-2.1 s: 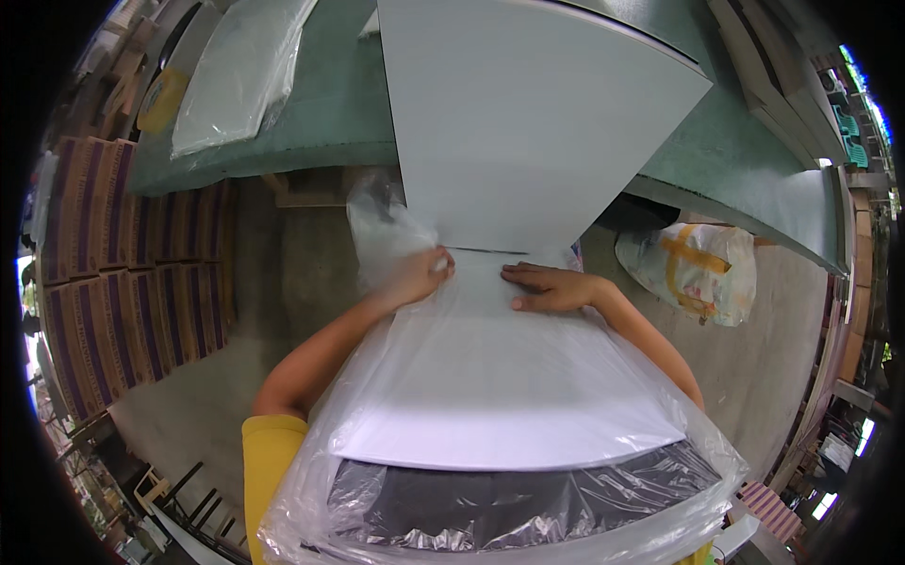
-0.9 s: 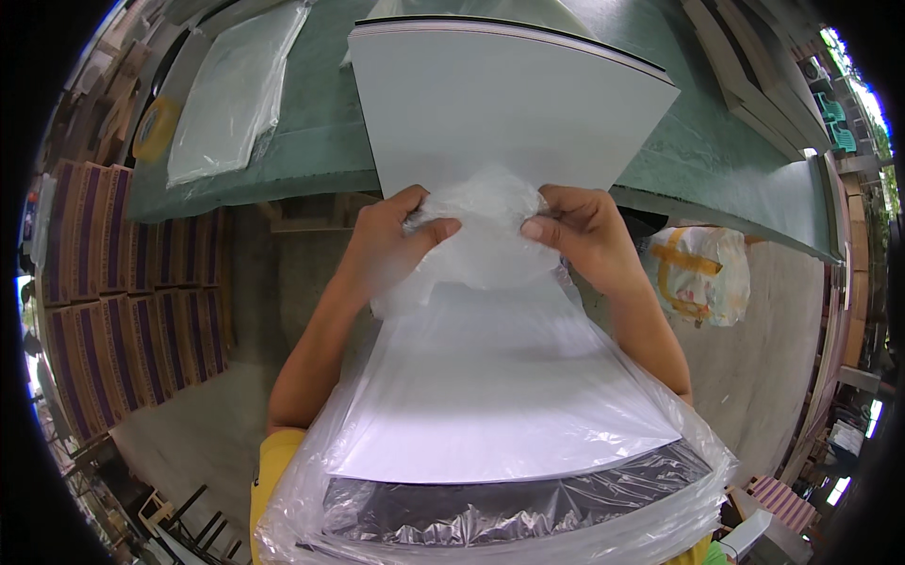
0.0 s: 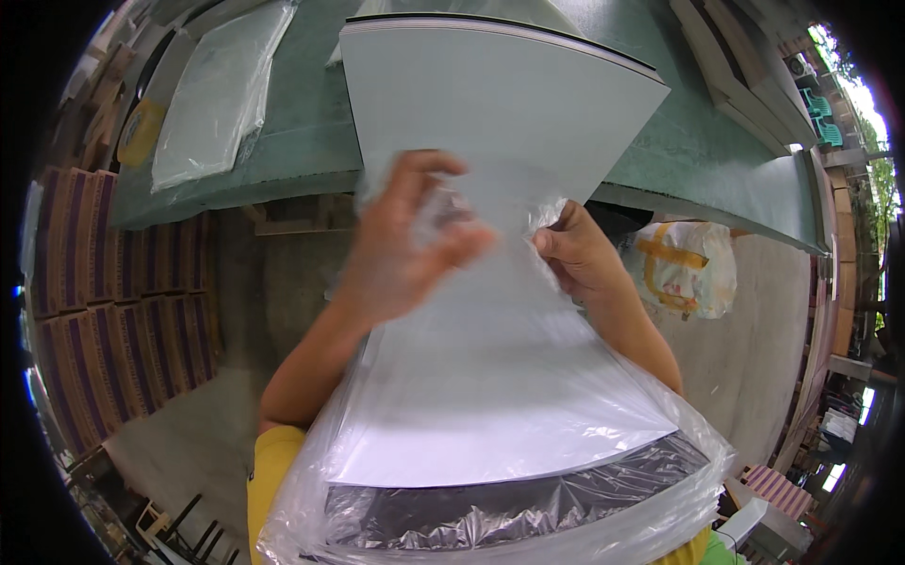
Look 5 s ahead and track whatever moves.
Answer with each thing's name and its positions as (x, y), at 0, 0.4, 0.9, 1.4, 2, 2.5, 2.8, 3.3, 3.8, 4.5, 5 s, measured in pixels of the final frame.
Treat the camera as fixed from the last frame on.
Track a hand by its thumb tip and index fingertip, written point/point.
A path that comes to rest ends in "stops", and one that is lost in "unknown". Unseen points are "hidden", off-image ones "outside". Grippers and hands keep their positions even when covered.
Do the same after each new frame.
white and black panel: (495, 134) (495, 134) (495, 134) (495, 134) (495, 134) (495, 134) (495, 134) (495, 134) (495, 134) (487, 167) (484, 353)
clear plastic bag: (495, 247) (464, 270) (496, 294) (413, 224) (491, 243) (539, 287) (477, 300) (470, 271) (416, 255) (504, 128) (484, 353)
left hand: (477, 229)/(461, 163) (274, 225)/(276, 212) (520, 267)/(501, 267) (498, 288)/(491, 245) (399, 237)/(420, 243) (397, 328)/(399, 321) (372, 365)/(407, 343) (406, 390)/(410, 377) (352, 325)/(351, 313) (285, 127)/(336, 49) (391, 267)/(391, 262)
right hand: (533, 214)/(524, 229) (594, 258)/(584, 257) (517, 214)/(528, 259) (560, 219)/(550, 230) (568, 228)/(528, 236) (714, 277)/(682, 289) (586, 269)/(590, 249) (607, 233)/(599, 227) (588, 242)/(572, 225) (705, 209)/(696, 136) (556, 265)/(548, 258)

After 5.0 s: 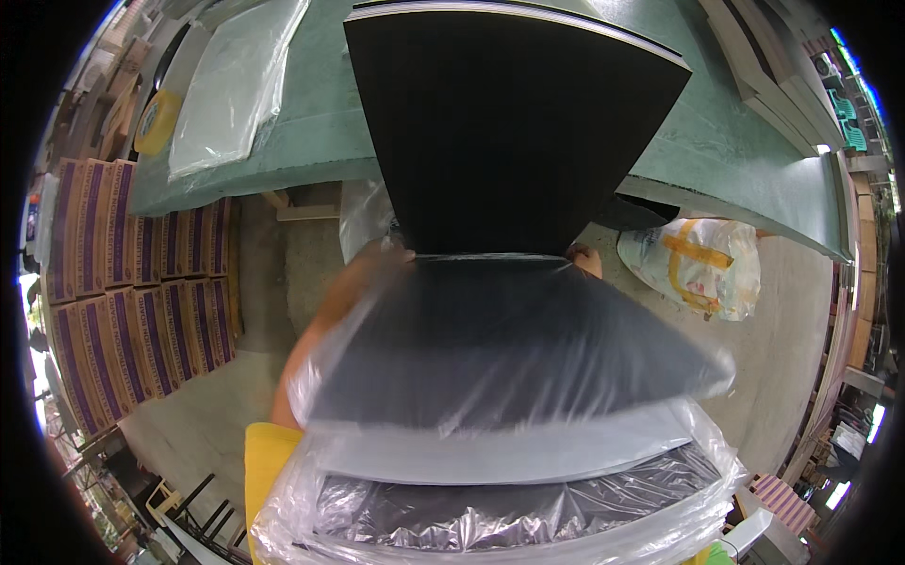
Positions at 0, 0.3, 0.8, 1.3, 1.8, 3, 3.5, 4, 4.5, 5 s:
white and black panel: (502, 346) (488, 383) stops
clear plastic bag: (502, 346) (489, 390) stops
clear plastic bag: (365, 219) (347, 262) (398, 229) (458, 254) (472, 290) (488, 260) (485, 287) (522, 232) (495, 263) (509, 235)
left hand: (409, 257)/(410, 252) (363, 270)/(368, 256) (511, 222)/(503, 233) (477, 139)/(464, 183) (418, 256)/(401, 240) (453, 282)/(436, 269) (498, 235)/(482, 245) (517, 282)/(505, 252) (434, 184)/(456, 219) (416, 286)/(418, 268)
right hand: (578, 258)/(570, 251) (643, 255)/(621, 248) (490, 287)/(481, 272) (547, 221)/(517, 164) (547, 331)/(504, 312) (519, 213)/(520, 219) (520, 200)/(519, 220) (589, 204)/(590, 174) (575, 269)/(537, 264) (601, 293)/(598, 260)

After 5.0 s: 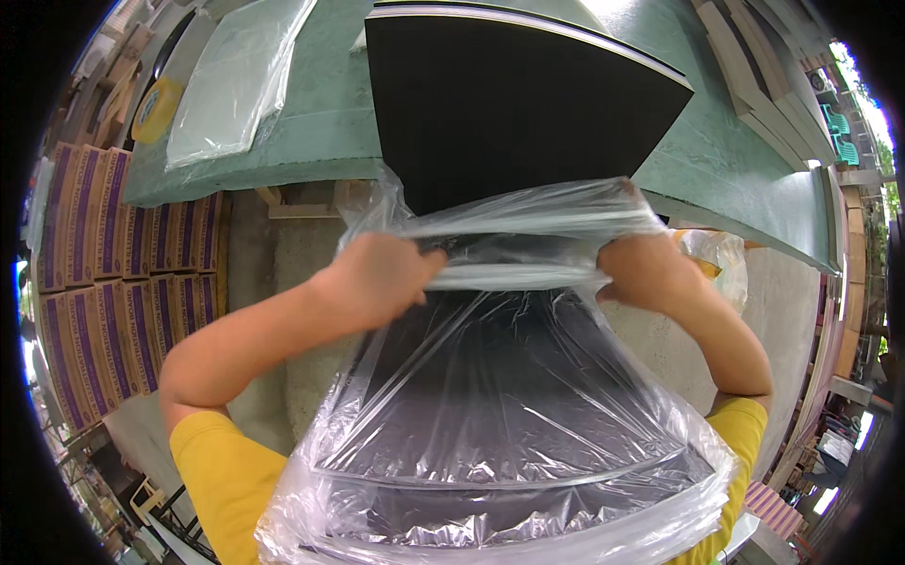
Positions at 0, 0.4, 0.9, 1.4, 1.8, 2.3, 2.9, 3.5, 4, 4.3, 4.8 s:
white and black panel: (512, 127) (512, 127) (514, 180) (522, 302) (521, 348) (544, 259) (516, 121) (516, 121) (533, 180) (506, 280) (498, 376)
clear plastic bag: (509, 237) (556, 199) (522, 123) (529, 295) (522, 419) (560, 245) (507, 156) (414, 148) (534, 135) (521, 267) (499, 381)
left hand: (417, 284)/(420, 266) (388, 229)/(382, 222) (344, 92)/(388, 36) (294, 265)/(331, 205) (289, 406)/(323, 372) (310, 89)/(311, 76) (358, 230)/(369, 184) (249, 104)/(246, 89) (322, 105)/(335, 49) (358, 251)/(375, 237) (408, 299)/(404, 290)
right hand: (597, 298)/(595, 266) (691, 152)/(701, 120) (709, 188)/(704, 117) (684, 292)/(660, 262) (680, 414)/(660, 385) (740, 293)/(733, 240) (679, 238)/(674, 236) (666, 172)/(636, 113) (715, 192)/(711, 147) (620, 266)/(603, 249) (590, 261)/(579, 256)

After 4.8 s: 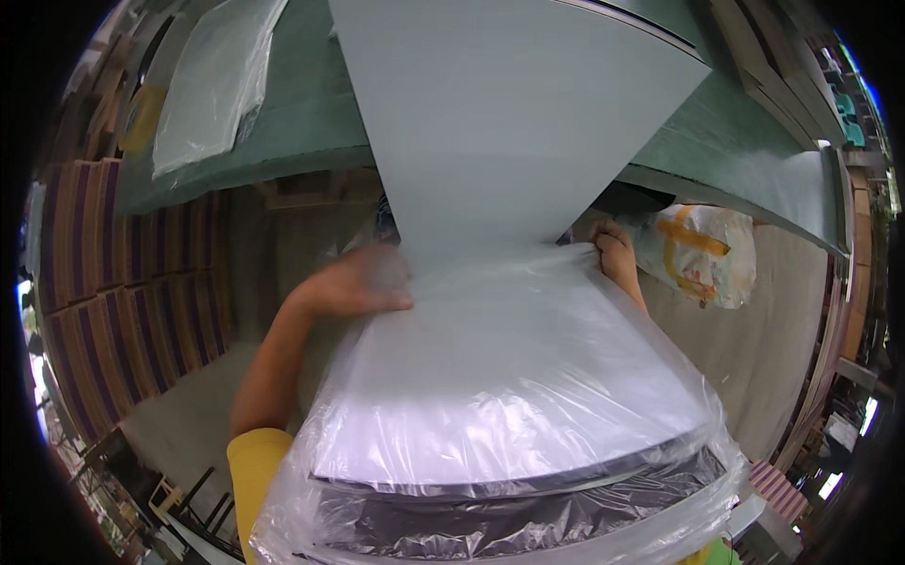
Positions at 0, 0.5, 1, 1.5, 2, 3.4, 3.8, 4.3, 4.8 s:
white and black panel: (502, 367) (500, 346) (501, 357) (502, 371) stops
clear plastic bag: (502, 374) (500, 353) (501, 364) (488, 404) (502, 385) stops
clear plastic bag: (328, 266) (328, 266) (328, 266) (328, 266) (493, 189) (453, 201) (504, 222) (506, 193) (517, 252)
left hand: (404, 290)/(399, 281) (399, 241)/(395, 232) (414, 234)/(399, 209) (421, 421)/(427, 388) (550, 128)/(539, 101) (410, 182)/(397, 148) (497, 197)/(480, 189) (514, 202)/(487, 175) (468, 150)/(487, 188)
right hand: (597, 244)/(586, 239) (573, 234)/(567, 227) (574, 232)/(572, 221) (665, 402)/(587, 404) (503, 208)/(503, 190) (540, 186)/(549, 189) (531, 150)/(522, 172) (606, 115)/(599, 95) (621, 277)/(581, 290)

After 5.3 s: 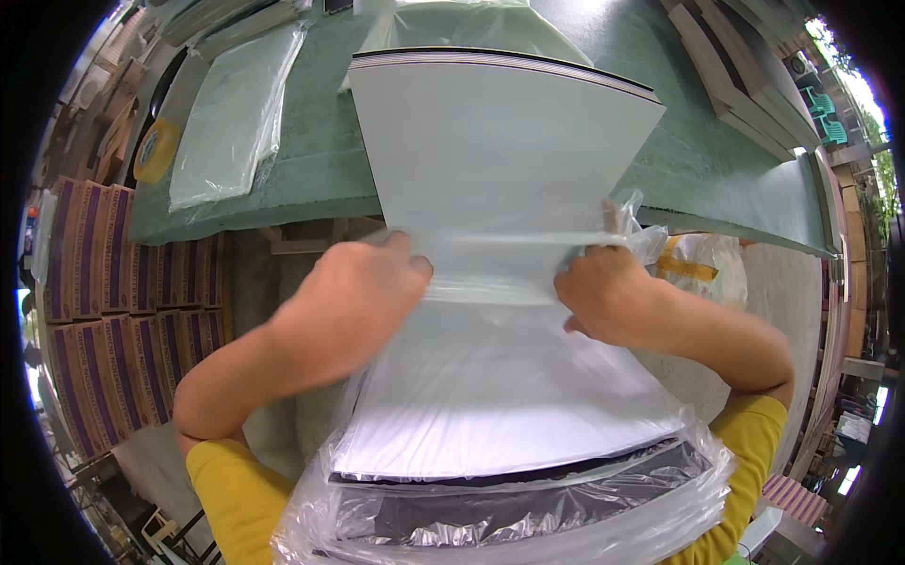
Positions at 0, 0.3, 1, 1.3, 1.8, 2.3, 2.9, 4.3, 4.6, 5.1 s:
white and black panel: (495, 162) (495, 162) (495, 162) (500, 164) (494, 297) (503, 394) stops
clear plastic bag: (502, 268) (511, 255) (375, 201) (504, 146) (493, 275) (503, 401) stops
clear plastic bag: (467, 28) (467, 28) (467, 28) (467, 28) (467, 28) (467, 28) (467, 28) (481, 21) outside (521, 164)
left hand: (418, 326)/(420, 311) (389, 332)/(389, 314) (197, 197)/(191, 168) (303, 155)/(357, 84) (336, 284)/(366, 241) (351, 381)/(372, 368) (348, 262)/(348, 253) (437, 386)/(463, 371) (458, 374)/(470, 358) (464, 313)/(479, 284)
right hand: (582, 320)/(587, 296) (607, 272)/(605, 252) (631, 197)/(616, 129) (694, 181)/(674, 111) (622, 270)/(600, 250) (653, 315)/(616, 311) (658, 147)/(639, 148) (564, 33)/(566, 39) outside (473, 336)/(470, 321)

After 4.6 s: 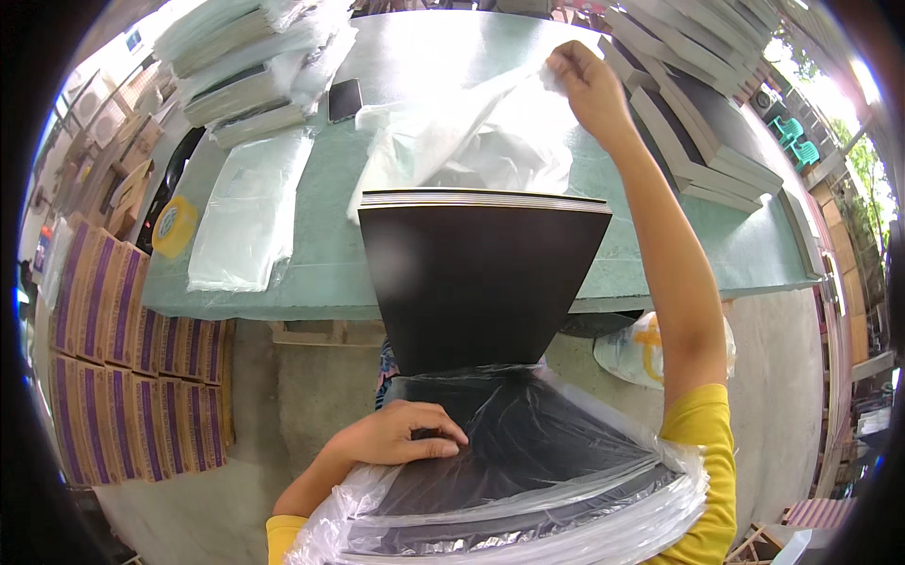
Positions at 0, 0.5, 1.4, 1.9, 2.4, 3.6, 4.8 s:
clear plastic bag: (481, 134) (486, 287) (422, 349) (407, 346) (482, 362) (401, 361) (427, 366)
left hand: (449, 453)/(458, 440) (452, 403)/(463, 380) (354, 307)/(345, 294) (478, 363)/(465, 313) (253, 397)/(252, 394) (474, 392)/(465, 336) (367, 387)/(366, 380)
right hand: (549, 60)/(552, 57) (457, 418)/(454, 407) (488, 355)/(482, 350) (463, 339)/(458, 346) (607, 291)/(590, 295) (494, 399)/(489, 382) (568, 412)/(558, 390)

